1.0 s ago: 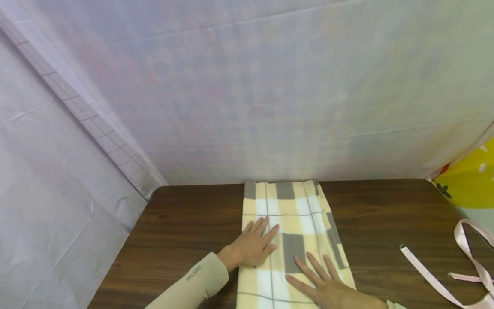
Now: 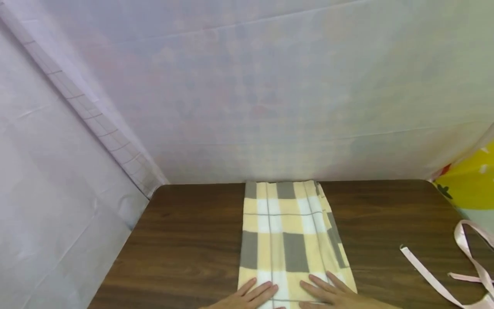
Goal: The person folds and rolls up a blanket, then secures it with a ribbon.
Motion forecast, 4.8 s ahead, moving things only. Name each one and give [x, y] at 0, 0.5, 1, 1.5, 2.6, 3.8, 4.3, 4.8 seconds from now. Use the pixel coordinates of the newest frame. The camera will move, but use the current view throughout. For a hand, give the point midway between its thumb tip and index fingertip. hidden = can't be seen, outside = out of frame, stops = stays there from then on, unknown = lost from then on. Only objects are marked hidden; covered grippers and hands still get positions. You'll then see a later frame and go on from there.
left hand: outside outside outside outside [273, 305] [288, 291] unknown
right hand: [314, 308] outside stops

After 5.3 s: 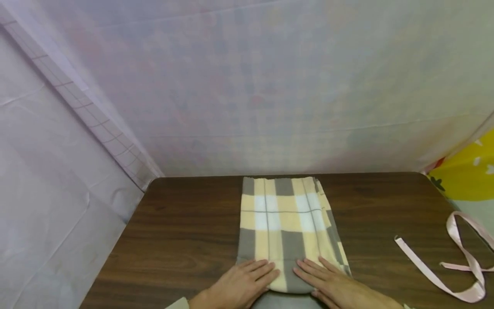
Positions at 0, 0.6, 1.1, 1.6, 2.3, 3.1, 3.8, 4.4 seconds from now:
yellow, gray and white plaid blanket: [290, 238] [290, 243] [291, 241] [290, 239] [289, 239] [290, 239] [289, 238] [292, 249]
left hand: [280, 277] [279, 281] [279, 253] [287, 269] [286, 268] unknown
right hand: [307, 276] [310, 278] [309, 256] [305, 267] [309, 268] [308, 267] [308, 264] [312, 262]

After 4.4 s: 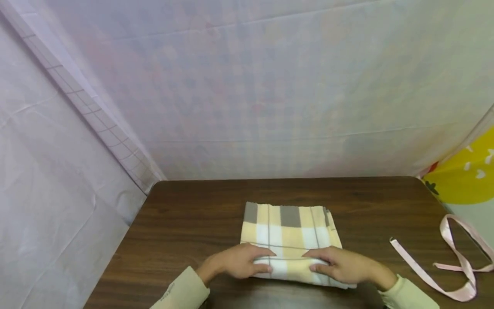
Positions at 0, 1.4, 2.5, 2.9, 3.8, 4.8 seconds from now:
yellow, gray and white plaid blanket: [292, 249] [291, 239] [290, 242] [292, 251] [290, 241] [290, 252]
left hand: [282, 261] [290, 252] [280, 256] [279, 252] [283, 246] [283, 253]
right hand: [310, 262] [312, 259] [313, 255] [313, 246] [304, 248] [306, 252]

